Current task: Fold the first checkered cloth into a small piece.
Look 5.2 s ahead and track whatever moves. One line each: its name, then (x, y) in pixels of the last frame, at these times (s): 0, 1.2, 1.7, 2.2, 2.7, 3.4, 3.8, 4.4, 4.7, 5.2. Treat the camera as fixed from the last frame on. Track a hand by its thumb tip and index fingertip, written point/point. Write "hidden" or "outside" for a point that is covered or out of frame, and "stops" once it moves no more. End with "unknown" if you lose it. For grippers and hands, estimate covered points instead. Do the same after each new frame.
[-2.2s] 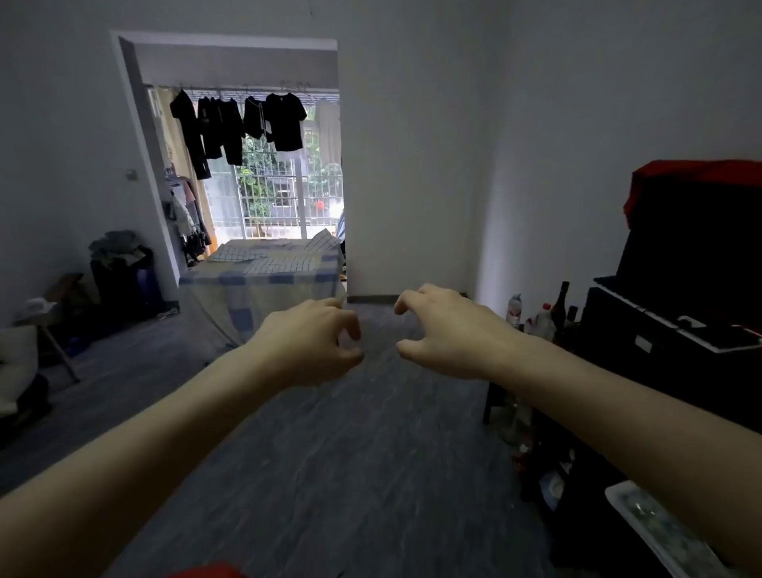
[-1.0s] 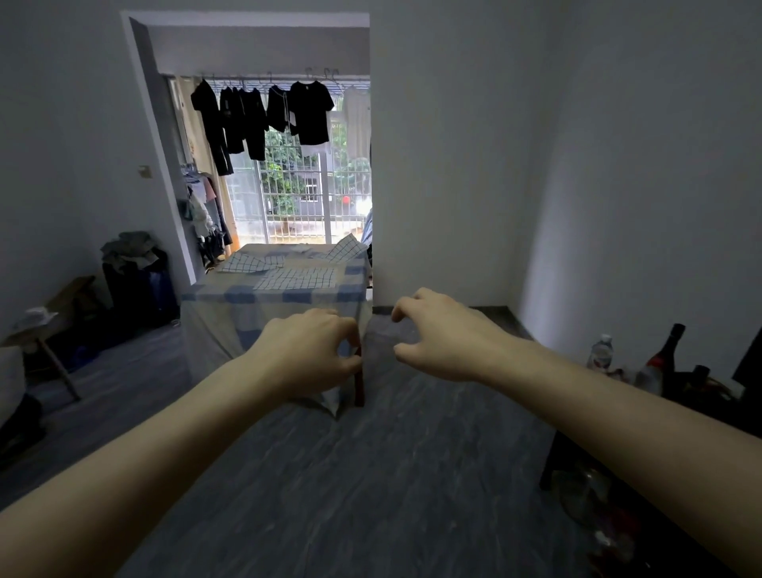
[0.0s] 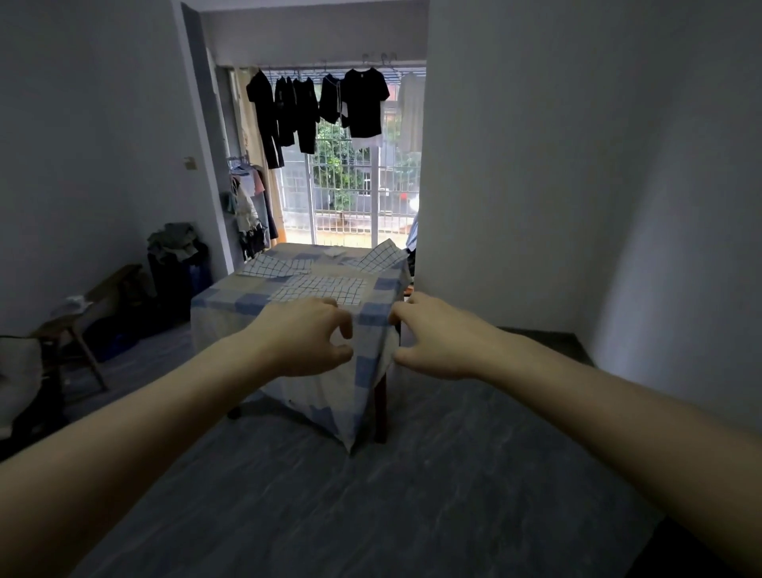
left hand: (360, 345)/(357, 329) (272, 253)/(275, 245) (302, 234)/(304, 228) (294, 241)/(297, 236) (288, 248)/(292, 243) (315, 283)/(321, 279) (318, 292)/(321, 285) (301, 288)/(303, 282) stops
right hand: (386, 347)/(385, 318) (302, 242)/(302, 232) (325, 228)/(325, 223) (318, 236)/(319, 233) (310, 247)/(314, 244) (326, 280)/(331, 277) (332, 289)/(338, 284) (341, 287)/(348, 283) (340, 287)/(349, 284) (305, 295)/(309, 291)

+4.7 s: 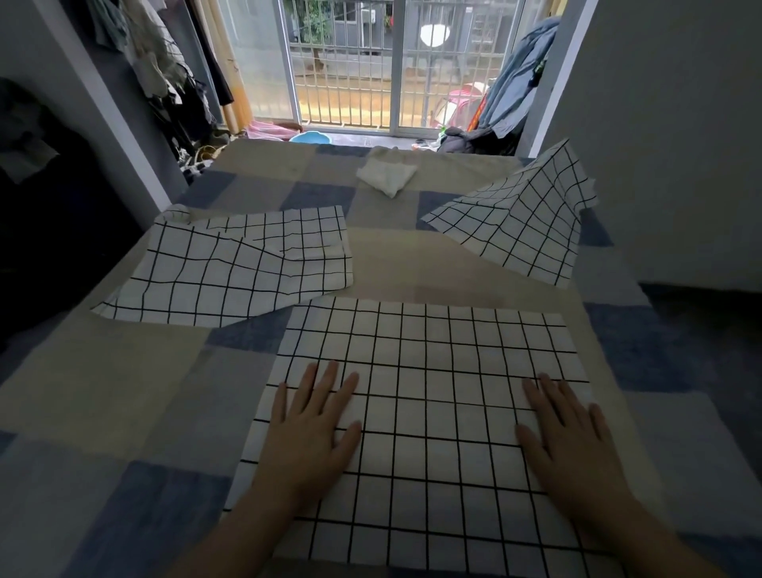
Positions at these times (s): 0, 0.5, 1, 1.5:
right hand: (527, 422)/(532, 376) (373, 442)/(379, 399) (492, 436)/(504, 387) (491, 435)/(510, 389)

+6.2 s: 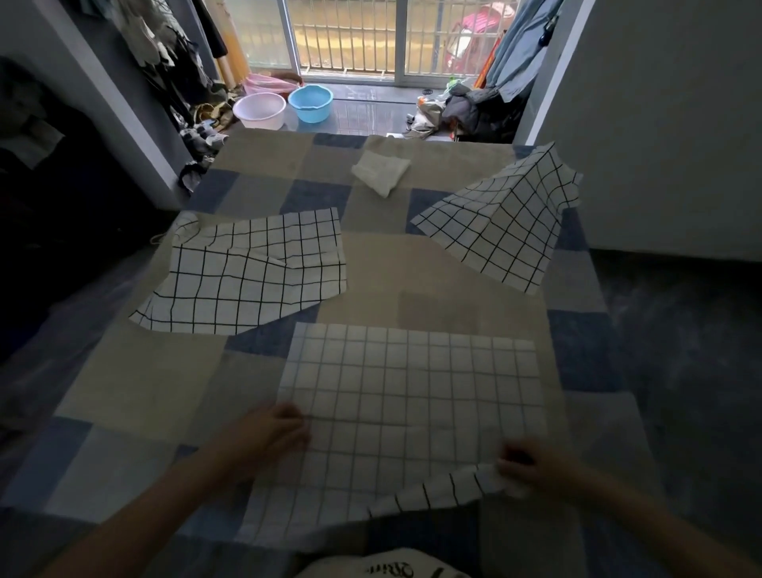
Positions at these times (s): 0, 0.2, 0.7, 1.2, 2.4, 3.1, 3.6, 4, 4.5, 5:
white checkered cloth: hidden (406, 405) (412, 377) (410, 371) (405, 367) (405, 367) (400, 368) (405, 367) (408, 369) (403, 376)

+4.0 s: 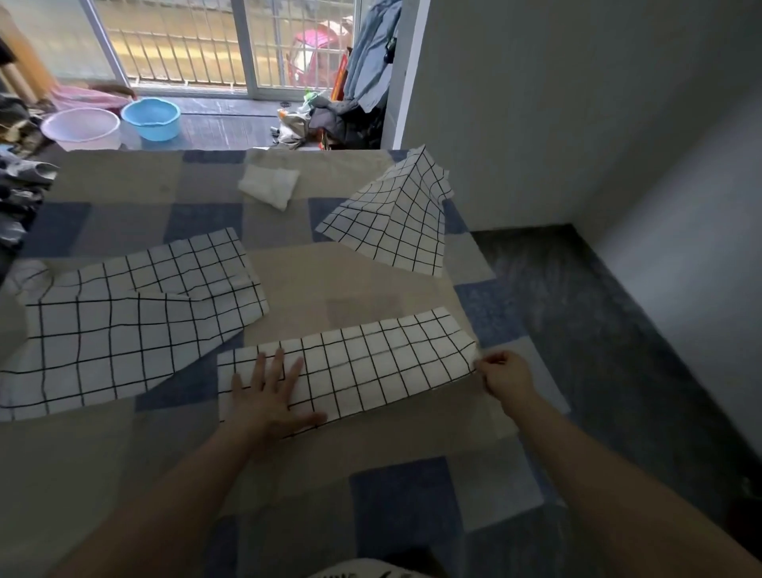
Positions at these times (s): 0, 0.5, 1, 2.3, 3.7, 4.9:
white checkered cloth: (351, 369) (351, 371) (351, 378) (346, 371) (343, 352) (361, 385)
left hand: (325, 413)/(297, 355) (323, 416)/(296, 354) (309, 411)/(299, 367) (309, 427)/(280, 361) (309, 361)/(326, 350) (372, 422)/(397, 394)
right hand: (471, 365)/(479, 366) (482, 385)/(485, 383) (405, 359)/(398, 343) (448, 366)/(450, 364) (429, 423)/(427, 417) (423, 416)/(414, 410)

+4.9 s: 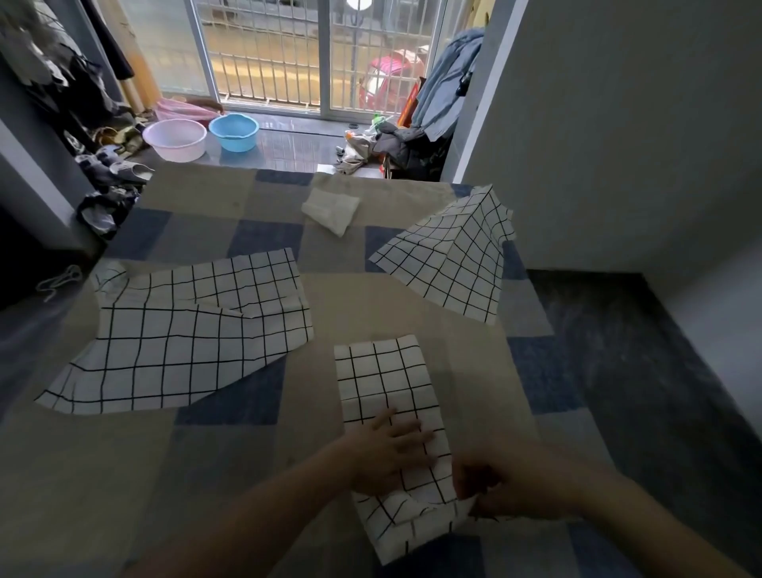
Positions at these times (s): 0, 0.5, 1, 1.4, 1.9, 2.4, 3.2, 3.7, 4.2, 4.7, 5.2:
white checkered cloth: (399, 441) (397, 413) (388, 401) stops
left hand: (404, 479)/(434, 452) (373, 423)/(396, 389) (343, 418)/(348, 385) (343, 421)/(346, 385) (343, 420)/(347, 385) (402, 370)/(404, 339) (395, 391)/(389, 359) (394, 397)/(390, 359) (406, 375)/(390, 354) (420, 407)/(412, 377) (410, 443)/(387, 394)
right hand: (467, 500)/(457, 489) (425, 403)/(425, 401) (389, 339)/(389, 326) (380, 403)/(394, 372) (373, 391)/(387, 359) (372, 400)/(392, 352) (410, 386)/(413, 358) (405, 409)/(405, 380) (407, 409)/(407, 375) (400, 427)/(404, 379) (427, 408)/(425, 374)

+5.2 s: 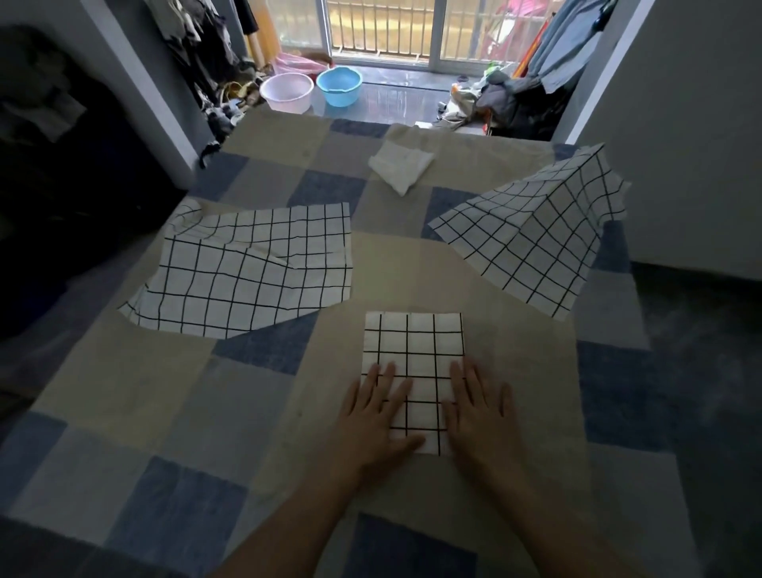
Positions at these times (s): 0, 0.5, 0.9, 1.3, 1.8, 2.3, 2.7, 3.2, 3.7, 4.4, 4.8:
white checkered cloth: (412, 381) (412, 381) (412, 381) (412, 381) (416, 379) (411, 379) (423, 354) (428, 399) (430, 405) stops
left hand: (422, 432)/(409, 374) (428, 449)/(412, 374) (420, 436)/(408, 374) (420, 437)/(407, 373) (420, 438)/(407, 374) (364, 355)/(360, 354) (371, 327)/(361, 307) (373, 416)/(385, 409) (411, 430)/(417, 408) (427, 423)/(426, 381) (420, 433)/(429, 390)
right hand: (449, 399)/(458, 361) (437, 444)/(442, 393) (447, 409)/(451, 384) (446, 363)/(475, 364) (431, 369)/(458, 371) (422, 365)/(415, 360) (469, 336)/(460, 337) (473, 438)/(475, 448) (441, 429)/(442, 399) (429, 433)/(429, 390) (448, 443)/(464, 405)

